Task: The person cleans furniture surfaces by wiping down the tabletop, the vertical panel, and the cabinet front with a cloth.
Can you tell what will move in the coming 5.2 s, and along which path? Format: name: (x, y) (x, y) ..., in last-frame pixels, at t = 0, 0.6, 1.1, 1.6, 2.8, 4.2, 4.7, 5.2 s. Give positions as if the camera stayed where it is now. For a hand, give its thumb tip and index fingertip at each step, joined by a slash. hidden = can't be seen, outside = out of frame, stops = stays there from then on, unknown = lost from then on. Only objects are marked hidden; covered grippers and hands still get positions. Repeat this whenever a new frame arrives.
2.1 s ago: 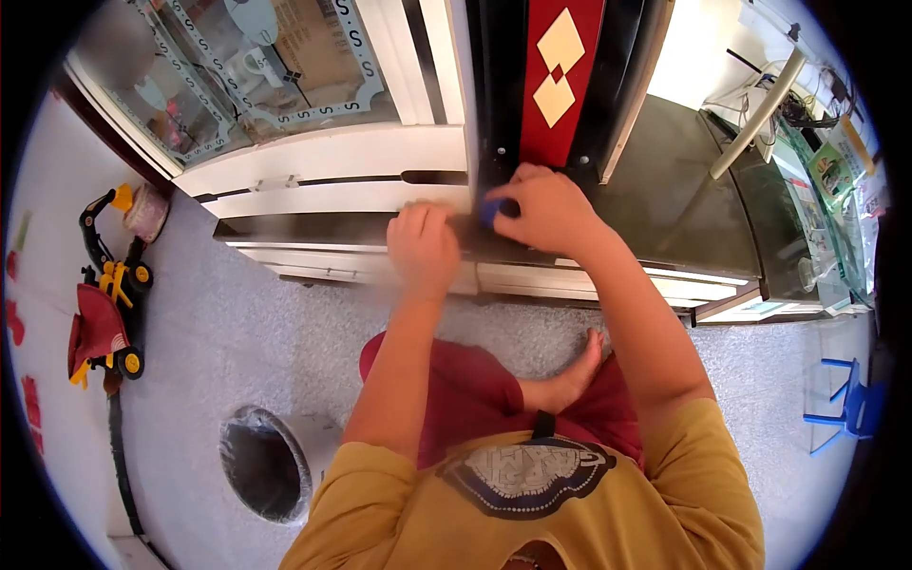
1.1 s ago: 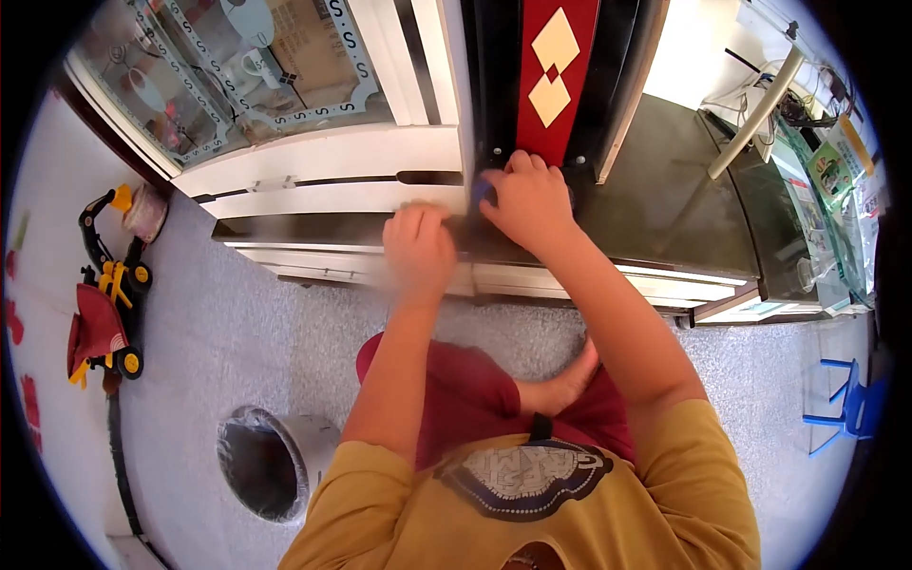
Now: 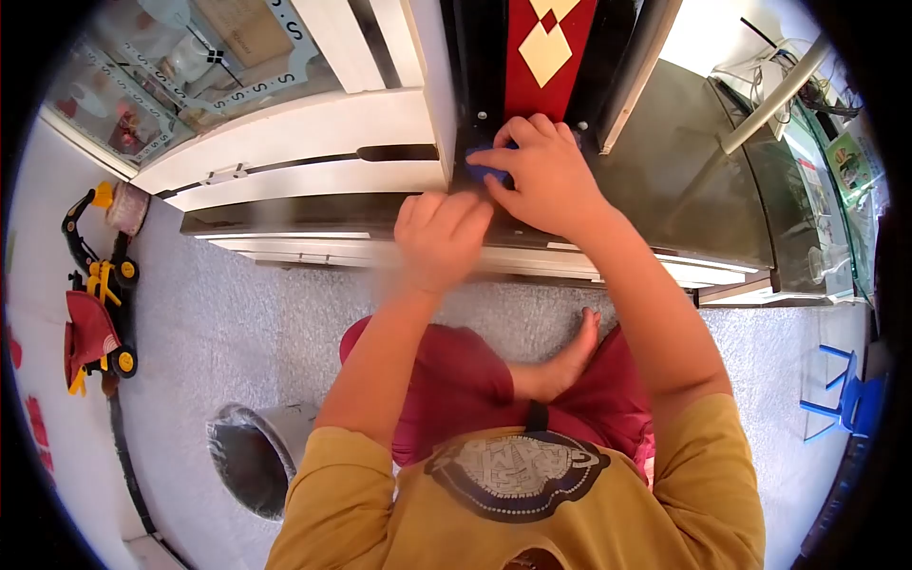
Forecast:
blue and black cleaning cloth: (510, 164) (513, 155) (510, 157) (549, 162) (523, 165) (722, 209) (698, 220) (623, 201)
left hand: (469, 213)/(483, 204) (470, 213)/(482, 204) (470, 214)/(480, 204) (451, 211)/(481, 191) (456, 198)/(446, 205) (629, 163)/(632, 153) (563, 175)/(569, 162) (482, 208)/(491, 196)
right hand: (491, 176)/(482, 160) (487, 159)/(474, 139) (481, 158)/(470, 139) (505, 163)/(507, 139) (483, 165)/(476, 149) (701, 198)/(700, 184) (664, 213)/(662, 198) (585, 201)/(578, 181)

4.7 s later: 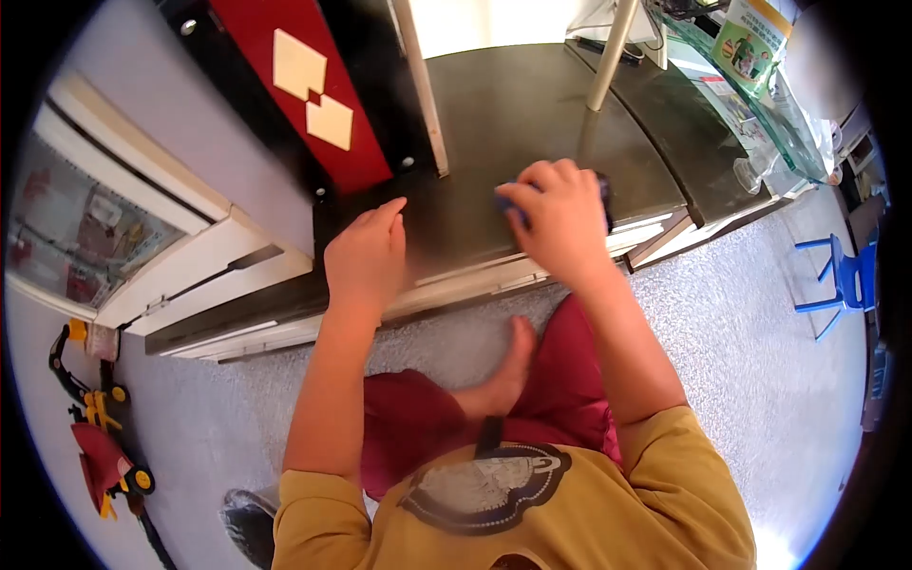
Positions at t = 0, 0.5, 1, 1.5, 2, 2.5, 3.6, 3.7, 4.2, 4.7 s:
blue and black cleaning cloth: (556, 199) (460, 218) (411, 223) (402, 221) (401, 243) (395, 242) (374, 250) (372, 249) (654, 219) hidden
left hand: (399, 217)/(404, 201) (338, 275)/(340, 263) (341, 277)/(338, 271) (341, 277)/(335, 272) (359, 288)/(337, 260) (360, 297)/(330, 259) (360, 295)/(333, 258) (360, 294)/(333, 258) (360, 295)/(333, 257) (346, 303)/(334, 260)
right hand: (515, 209)/(507, 196) (424, 234)/(411, 218) (386, 237)/(375, 225) (378, 237)/(366, 228) (381, 264)/(366, 259) (371, 261)/(356, 252) (387, 282)/(368, 245) (392, 285)/(374, 252) (733, 231)/(694, 192) unknown

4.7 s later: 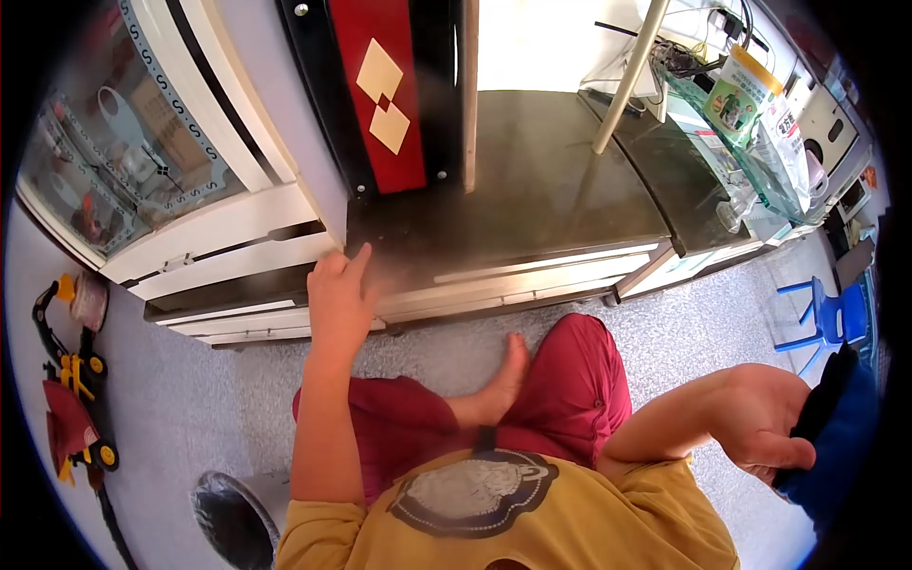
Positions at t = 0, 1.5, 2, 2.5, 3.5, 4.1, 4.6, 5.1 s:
blue and black cleaning cloth: (832, 435) (589, 58) (522, 246) (419, 242) (440, 275) (408, 210) (394, 210) (392, 211)
left hand: (369, 290)/(366, 249) (387, 286)/(368, 250) (433, 276)/(405, 220) (386, 221)/(394, 214) (424, 276)/(416, 240) (343, 269)/(348, 263) stops

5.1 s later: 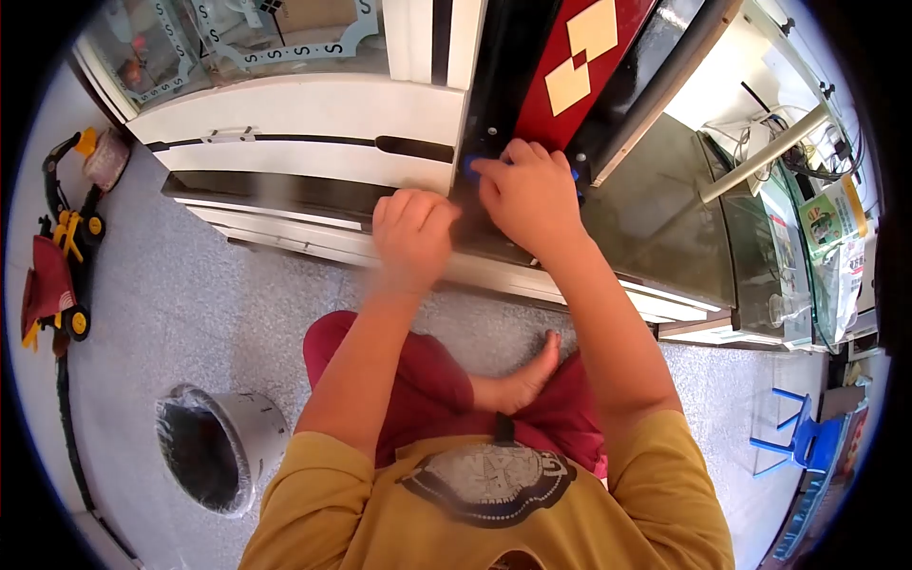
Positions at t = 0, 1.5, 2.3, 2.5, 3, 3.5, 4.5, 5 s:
blue and black cleaning cloth: (522, 172) (535, 173) (518, 174) (525, 174) (559, 193) (568, 198) (567, 210) (581, 214)
left hand: (447, 214)/(454, 213) (402, 194)/(403, 202) stops
right hand: (493, 178)/(482, 165) (492, 171)/(493, 156) (484, 176)/(476, 164) (489, 174)/(482, 161) (524, 189)/(514, 174) (539, 204)/(527, 191) (542, 218)/(529, 207) (555, 218)/(546, 205)

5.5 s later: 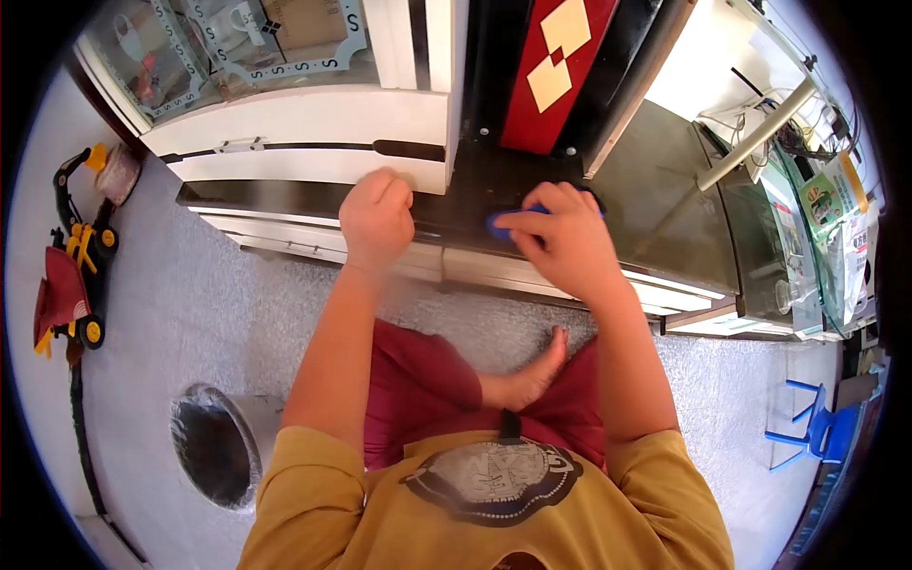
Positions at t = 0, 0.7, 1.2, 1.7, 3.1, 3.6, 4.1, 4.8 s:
blue and black cleaning cloth: (539, 218) (536, 217) (461, 210) (493, 217) (454, 222) (494, 222) (427, 216) (456, 216)
left hand: (402, 196)/(399, 202) (402, 195)/(401, 202) (395, 196)/(395, 202) (342, 186)/(346, 191) (341, 185)/(343, 191) (310, 293)/(320, 293) (349, 294)/(362, 296) (392, 291)/(406, 295)
right hand: (521, 233)/(503, 226) (515, 234)/(498, 225) (443, 227)/(426, 218) (454, 225)/(440, 211) (411, 230)/(406, 215) (464, 232)/(450, 216) (386, 219)/(388, 208) (417, 221)/(411, 211)

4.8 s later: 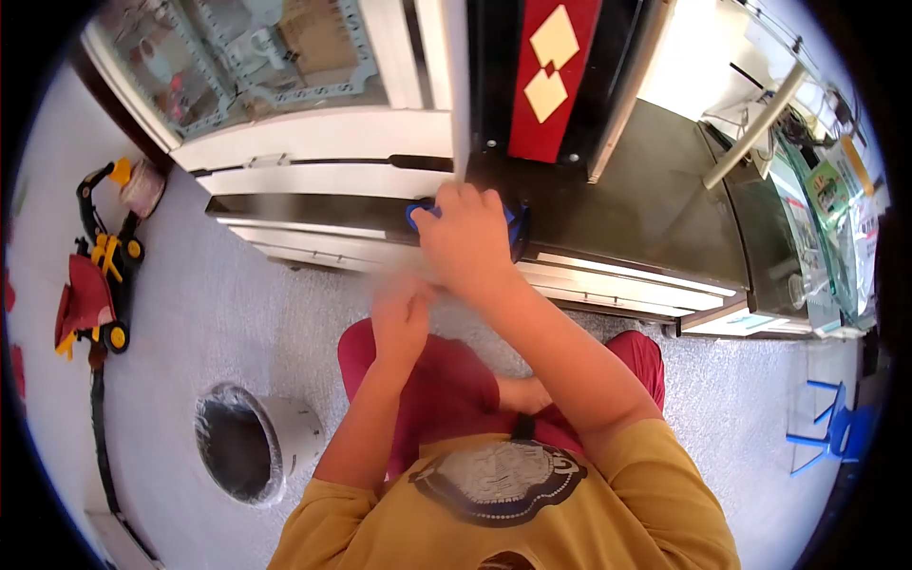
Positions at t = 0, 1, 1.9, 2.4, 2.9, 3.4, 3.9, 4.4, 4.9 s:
blue and black cleaning cloth: (467, 222) (630, 221) (621, 219) (618, 213) (634, 229) (659, 244) (627, 244) (683, 249) (649, 246)
left hand: (410, 294)/(423, 297) (524, 188)/(531, 184) stops
right hand: (432, 228)/(426, 219) (576, 194)/(583, 185) (564, 185)/(566, 183) (568, 196)/(567, 188) (601, 212)/(601, 202) (636, 238)/(635, 229) (578, 237)/(575, 227) (655, 216)/(657, 220) (618, 237)/(616, 230)

